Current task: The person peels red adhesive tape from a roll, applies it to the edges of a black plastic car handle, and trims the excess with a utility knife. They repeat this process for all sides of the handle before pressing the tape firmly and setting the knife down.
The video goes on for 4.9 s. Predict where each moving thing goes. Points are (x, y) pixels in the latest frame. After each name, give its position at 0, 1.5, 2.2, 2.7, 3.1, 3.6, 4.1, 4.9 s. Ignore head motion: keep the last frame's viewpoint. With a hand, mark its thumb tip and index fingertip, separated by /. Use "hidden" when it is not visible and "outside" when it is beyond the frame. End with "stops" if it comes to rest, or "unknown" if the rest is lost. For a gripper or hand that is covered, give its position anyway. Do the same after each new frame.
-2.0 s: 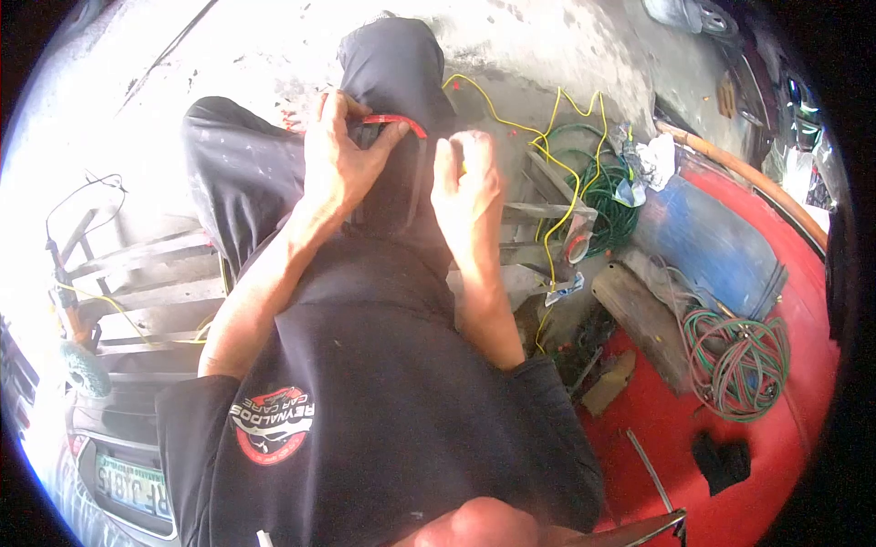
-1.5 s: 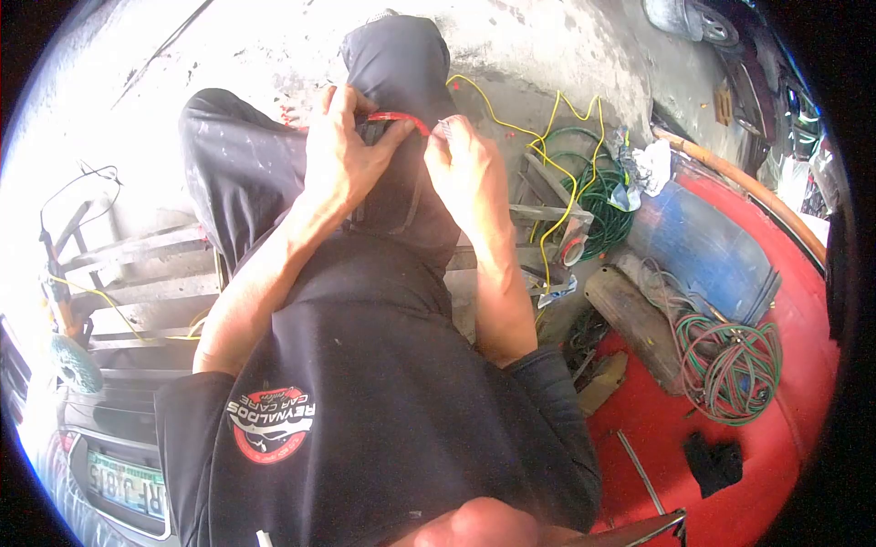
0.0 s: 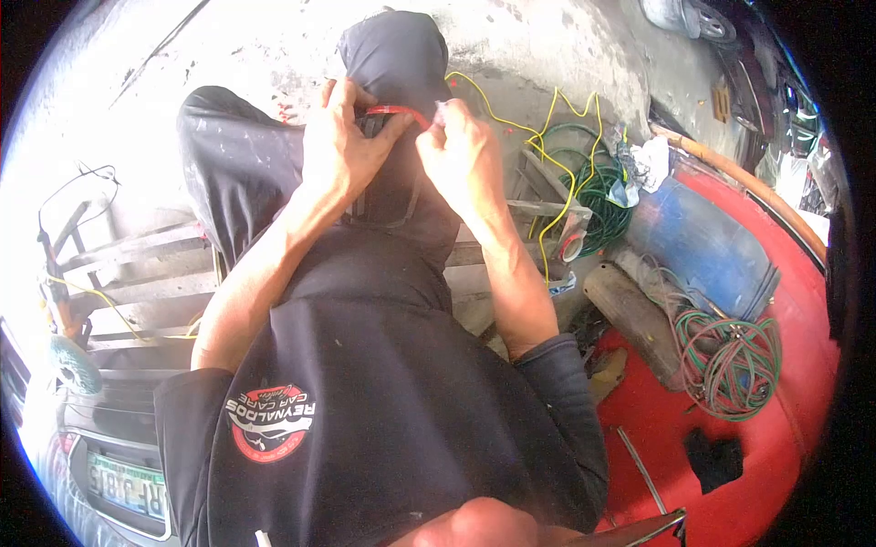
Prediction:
yellow utility knife: (441, 115) (445, 155) (446, 153) (443, 149) stops
right hand: (438, 125)/(447, 126) (443, 155)/(444, 153) (443, 151)/(442, 148) (438, 147)/(438, 145) (436, 153)/(439, 144) (442, 148)/(443, 142) (442, 148)/(440, 143) (441, 145)/(448, 144)

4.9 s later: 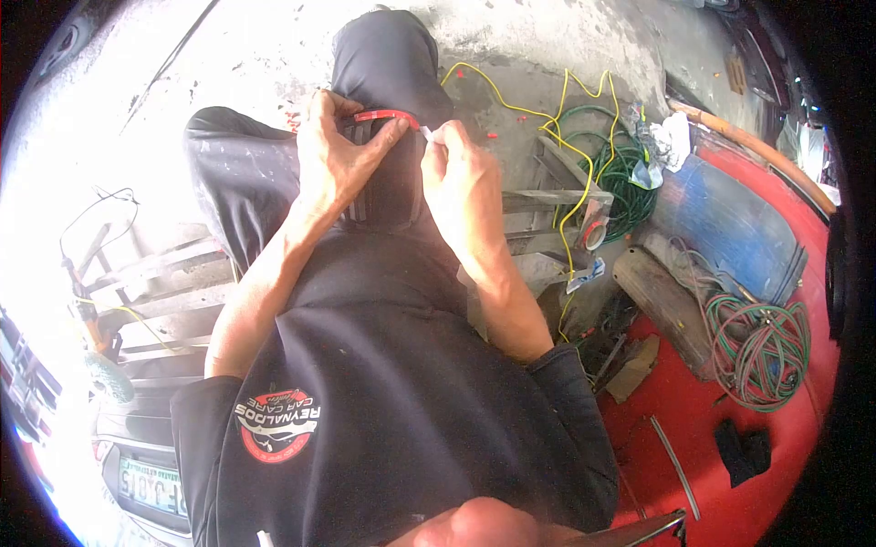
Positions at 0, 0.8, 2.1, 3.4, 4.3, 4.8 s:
black plastic car handle: (386, 171) (387, 171) (323, 187) (383, 180) (387, 176) (316, 159)
yellow utility knife: (434, 142) (450, 156) hidden (432, 193) (498, 266) (590, 261)
red adhesive tape strip: (389, 114) (390, 115) (322, 139) hidden hidden hidden
left hand: (403, 125)/(354, 111) (388, 124)/(354, 114) (331, 166)/(328, 157) (214, 132)/(223, 133) (382, 185)/(363, 157) (317, 171)/(308, 153)
right hand: (432, 145)/(440, 142) (411, 155)/(430, 152) (360, 201)/(365, 187) (395, 192)/(400, 187) (509, 187)/(489, 193) (606, 226)/(610, 226)

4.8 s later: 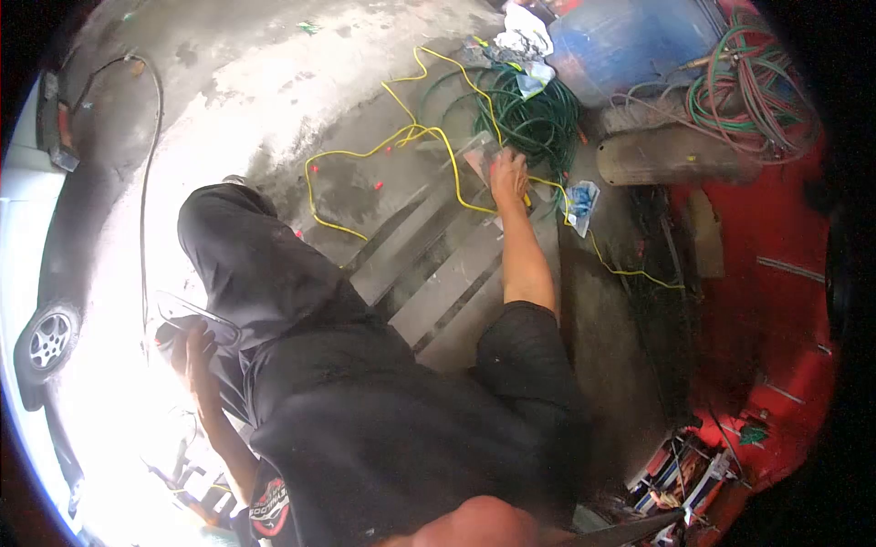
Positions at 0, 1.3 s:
black plastic car handle: (196, 323) (67, 144)
yellow utility knife: (526, 200) outside
left hand: (192, 330)/(196, 321) (60, 151)/(93, 118)
right hand: (498, 160)/(504, 156) (82, 97)/(88, 91)

